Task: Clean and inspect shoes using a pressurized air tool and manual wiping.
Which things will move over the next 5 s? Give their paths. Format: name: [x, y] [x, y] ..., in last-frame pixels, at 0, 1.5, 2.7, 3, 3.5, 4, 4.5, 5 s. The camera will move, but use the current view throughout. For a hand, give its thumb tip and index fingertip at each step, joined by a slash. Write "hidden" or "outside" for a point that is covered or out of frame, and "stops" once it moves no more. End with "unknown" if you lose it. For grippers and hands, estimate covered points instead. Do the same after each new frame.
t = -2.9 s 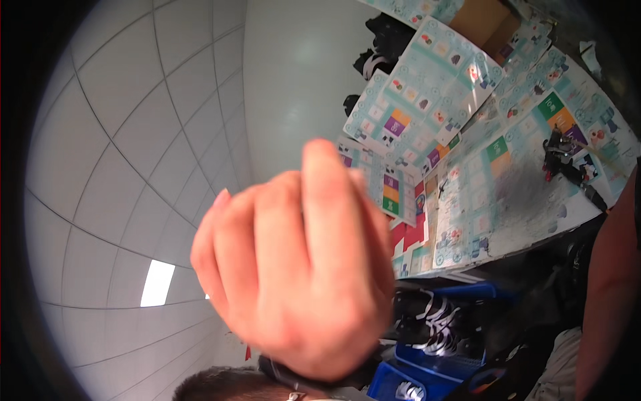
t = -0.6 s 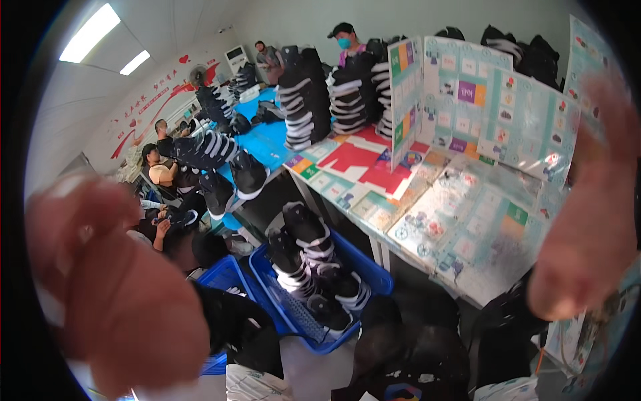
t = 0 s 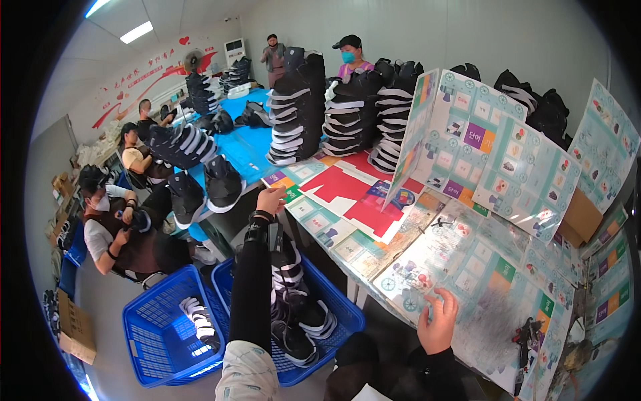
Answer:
left hand: [283, 186]/[283, 191] [382, 173]/[381, 175] [383, 171]/[384, 171] [387, 174]/[387, 175] [392, 170]/[393, 168] [399, 170]/[398, 170] [400, 171]/[398, 174] [397, 172]/[392, 172]
right hand: [428, 311]/[429, 300] [418, 320]/[422, 305] [420, 320]/[422, 304] [419, 320]/[420, 303] [421, 321]/[421, 305] [420, 322]/[421, 305] [420, 322]/[421, 304] [415, 318]/[421, 305]

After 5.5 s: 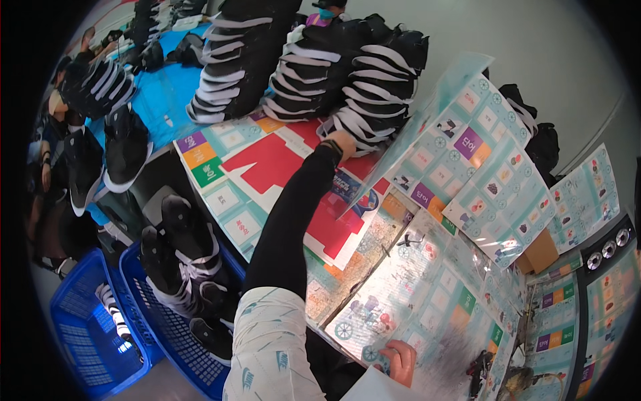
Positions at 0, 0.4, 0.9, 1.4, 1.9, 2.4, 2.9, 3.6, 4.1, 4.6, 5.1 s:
tall stack of black shoe uppers: [384, 82] [384, 82] [384, 82] [385, 88] [382, 91] [360, 124] stops
small bunch of nested black shoe uppers: [356, 132] [359, 137] [367, 137] [360, 140] [345, 147] [331, 178] [332, 169] [297, 218] [258, 219] [234, 265] [293, 254]
black shoe upper with grey lining: hidden hidden hidden hidden hidden [348, 151] [353, 147] [316, 197] [272, 210] [249, 253] [297, 242]
left hand: [351, 153]/[348, 153] [353, 161]/[349, 161] [351, 157]/[346, 156] [371, 165]/[366, 165] [319, 176]/[316, 174] [306, 216]/[295, 200] [330, 202]/[323, 140] [225, 223]/[252, 202] [210, 232]/[233, 231] [197, 242]/[208, 238] [240, 239]/[244, 219]
right hand: [376, 364]/[387, 350] [376, 367]/[386, 351] [378, 370]/[385, 354] [380, 368]/[385, 351] [378, 370]/[383, 353] [381, 369]/[387, 354] [378, 370]/[383, 355] [379, 368]/[384, 356] [396, 371]/[404, 360] [301, 318]/[318, 303] [317, 299]/[330, 298]

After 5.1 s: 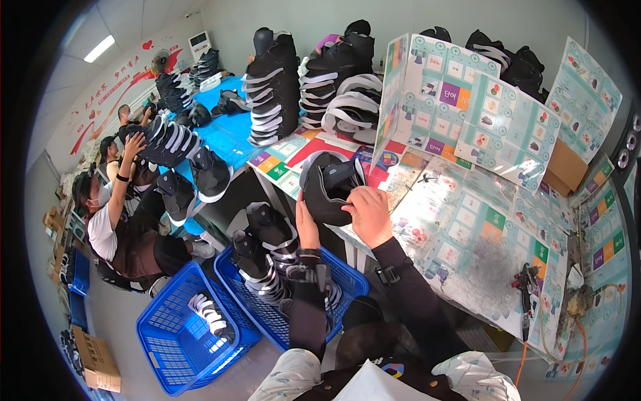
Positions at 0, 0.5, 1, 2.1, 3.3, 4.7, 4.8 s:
black shoe upper with grey lining: [334, 186] [330, 188] [335, 185] [355, 287] [344, 333] [357, 337] [361, 335]
left hand: [302, 201]/[303, 192] [338, 223]/[317, 203] [352, 218]/[314, 194] [278, 291]/[252, 276] [319, 318]/[316, 305] outside outside
right hand: [346, 207]/[352, 203] [338, 210]/[345, 206] [345, 208]/[353, 204] [405, 279]/[411, 274] [355, 315]/[353, 293] [376, 312]/[375, 307] [378, 311]/[377, 306]

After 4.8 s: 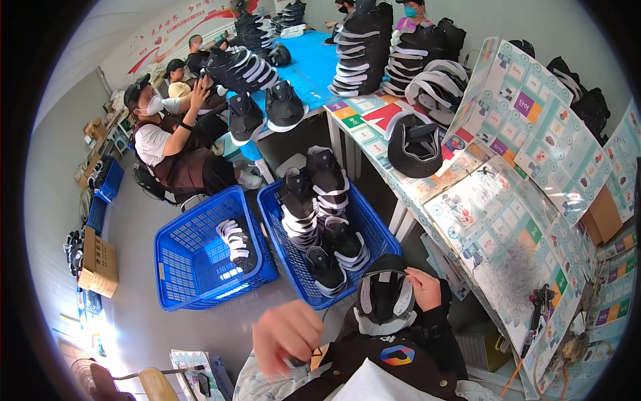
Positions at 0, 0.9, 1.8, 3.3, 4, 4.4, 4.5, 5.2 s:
left hand: [282, 373]/[289, 368] [317, 231]/[288, 203] [355, 261]/[357, 246] [386, 271]/[382, 270] stops
right hand: [409, 277]/[409, 271] [408, 277]/[408, 271] [405, 277]/[405, 272] [412, 271]/[428, 248] [405, 266]/[410, 236] [401, 268]/[411, 251] [402, 263]/[416, 243] [407, 274]/[412, 263]

